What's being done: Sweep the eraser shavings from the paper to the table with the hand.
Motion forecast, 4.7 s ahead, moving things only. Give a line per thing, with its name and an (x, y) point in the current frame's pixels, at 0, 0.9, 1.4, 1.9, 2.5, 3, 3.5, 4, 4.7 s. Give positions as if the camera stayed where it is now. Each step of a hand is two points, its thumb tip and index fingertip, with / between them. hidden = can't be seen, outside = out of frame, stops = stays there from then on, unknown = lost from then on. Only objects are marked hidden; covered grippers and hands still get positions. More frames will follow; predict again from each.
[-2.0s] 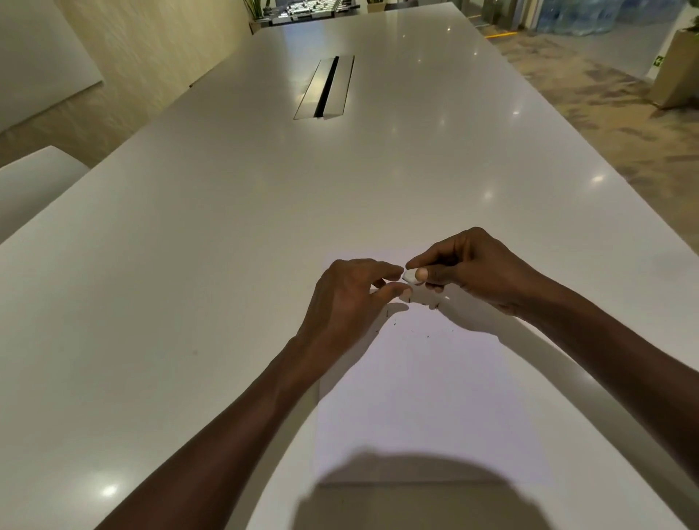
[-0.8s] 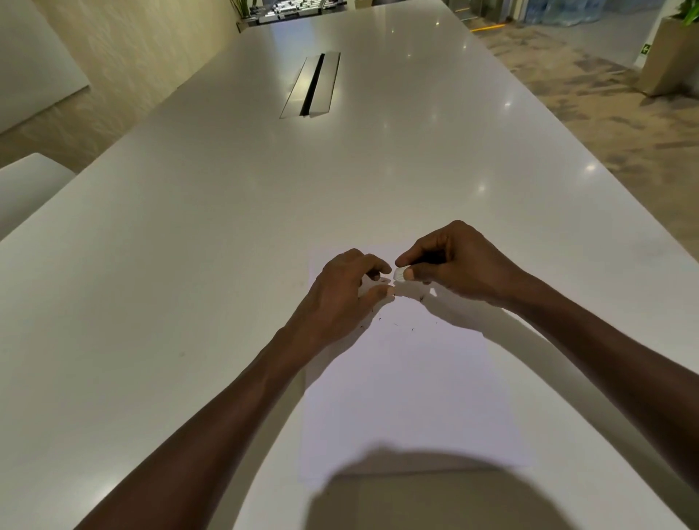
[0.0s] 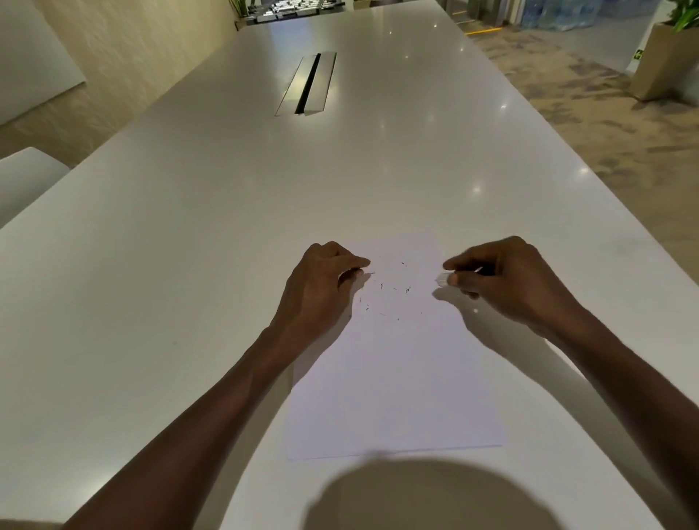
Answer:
white eraser: (443, 280) (490, 317) (518, 340) stops
dark eraser shavings: (388, 291) (388, 291) (388, 291) (380, 279) (400, 281) (414, 282) (422, 273) (429, 268) (441, 267)
left hand: (361, 269)/(368, 266) (334, 271)/(347, 257) (310, 289)/(320, 266) stops
right hand: (447, 275)/(445, 271) (476, 323)/(472, 304) (329, 369)/(325, 318) (337, 334)/(334, 289) (337, 292)/(342, 254) (332, 290)/(344, 252) (337, 308)/(356, 261) (377, 330)/(382, 278) (370, 303)/(376, 259)

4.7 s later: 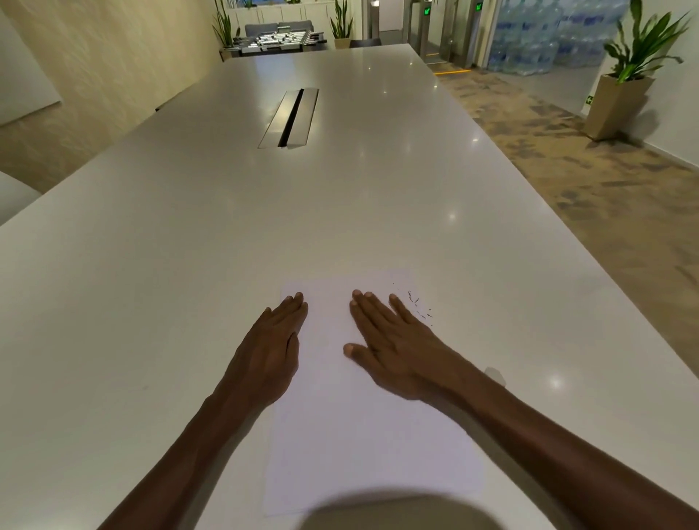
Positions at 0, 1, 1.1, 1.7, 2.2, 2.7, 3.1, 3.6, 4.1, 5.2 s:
dark eraser shavings: (419, 306) (428, 301) (428, 301) (428, 301) (429, 294) hidden hidden hidden (479, 282) (523, 287)
left hand: (291, 330)/(303, 304) (290, 331)/(303, 303) (290, 331)/(303, 302) (417, 330)/(366, 285) (435, 343)/(381, 295) (424, 339)/(380, 301) (417, 336)/(381, 302) (419, 336)/(381, 299) (409, 316)/(377, 288) (399, 312)/(382, 286)
right hand: (351, 343)/(357, 298) (435, 308)/(435, 270) (446, 306)/(440, 275) (458, 346)/(449, 351) (449, 341)/(421, 315) (439, 328)/(417, 290) (415, 318)/(407, 280) (411, 310)/(412, 274) (423, 304)/(426, 268) (493, 329)/(472, 290)

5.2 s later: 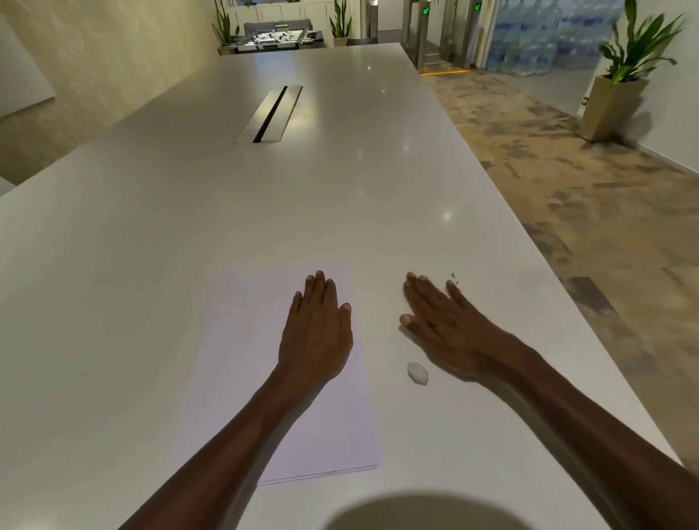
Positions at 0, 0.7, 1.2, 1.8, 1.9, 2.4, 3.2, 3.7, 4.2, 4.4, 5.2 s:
dark eraser shavings: (454, 280) (466, 281) (473, 282) (487, 284) (485, 280) (496, 280) (505, 278) (511, 277) hidden hidden hidden
left hand: (340, 305)/(327, 279) (339, 304)/(325, 277) (340, 305)/(326, 278) (340, 305)/(326, 279) (340, 305)/(326, 279) (340, 305)/(326, 278) (340, 306)/(325, 279) (375, 285)/(363, 254) (416, 283)/(409, 257) (417, 284)/(408, 260) (481, 270)/(462, 250)
right hand: (416, 320)/(413, 284) (405, 285)/(420, 256) (396, 294)/(411, 263) (436, 318)/(432, 275) (456, 313)/(448, 270) (428, 291)/(438, 257) (492, 301)/(483, 263) (486, 312)/(478, 272) (472, 280)/(484, 251) (492, 281)/(510, 254) (527, 273)/(510, 242)

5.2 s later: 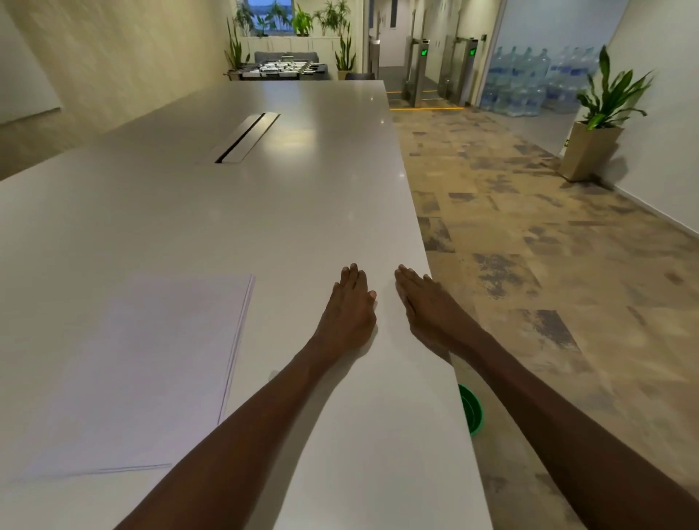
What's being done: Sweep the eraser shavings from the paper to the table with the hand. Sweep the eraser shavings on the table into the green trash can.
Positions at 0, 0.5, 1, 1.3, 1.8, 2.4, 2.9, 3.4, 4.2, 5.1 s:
green trash can: (467, 410) (467, 410) (467, 410) (467, 410) (467, 410) (467, 410) (467, 410) (467, 410) (456, 407) (484, 362)
left hand: (368, 292)/(359, 272) (376, 297)/(365, 274) (380, 293)/(371, 269) (381, 292)/(371, 267) (398, 285)/(384, 263) (511, 292)/(489, 272) (491, 316)/(486, 322) (459, 359)/(456, 363) (431, 401)/(424, 403) (452, 364)/(461, 366)
right hand: (410, 296)/(399, 267) (405, 296)/(395, 285) (401, 294)/(393, 278) (401, 297)/(395, 279) (443, 281)/(428, 258) (565, 286)/(549, 266) (561, 337)/(536, 317) (523, 370)/(513, 366) (476, 415)/(480, 417) (511, 373)/(513, 367)

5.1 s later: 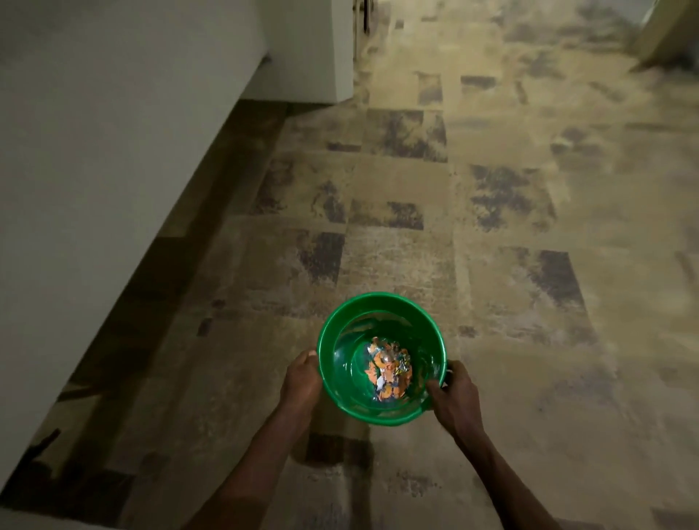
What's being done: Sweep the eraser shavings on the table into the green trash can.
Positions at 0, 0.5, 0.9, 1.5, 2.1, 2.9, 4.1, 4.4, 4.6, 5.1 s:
green trash can: (382, 358) (401, 313) (423, 345) outside outside outside outside outside outside hidden
left hand: (321, 356)/(335, 364) (269, 293)/(300, 306) (170, 262)/(249, 266) unknown
right hand: (429, 381)/(437, 369) (488, 356)/(519, 338) (573, 402)/(623, 327) (406, 514)/(470, 368) unknown

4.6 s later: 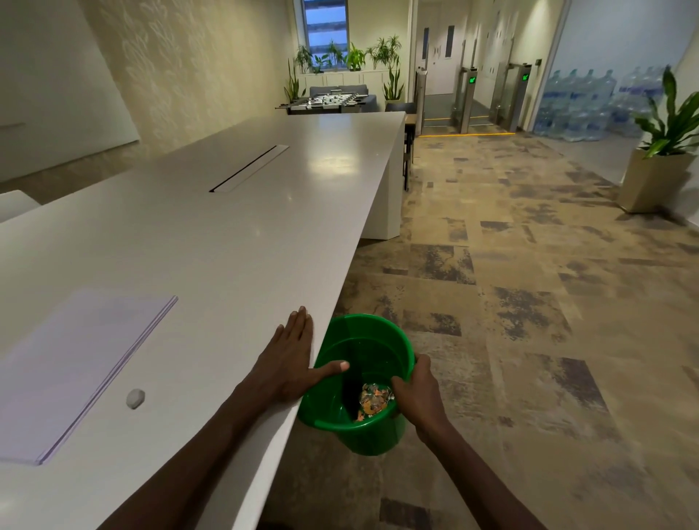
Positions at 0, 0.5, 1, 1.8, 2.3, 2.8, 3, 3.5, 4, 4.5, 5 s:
left hand: (345, 364)/(307, 311) (344, 360)/(292, 311) (359, 362)/(332, 310) (346, 341)/(335, 306) (327, 342)/(288, 316) (366, 353)/(346, 319) (378, 357)/(366, 324) (310, 335)/(288, 311) (348, 341)/(321, 312) (362, 334)/(349, 310) (336, 336)/(313, 312)

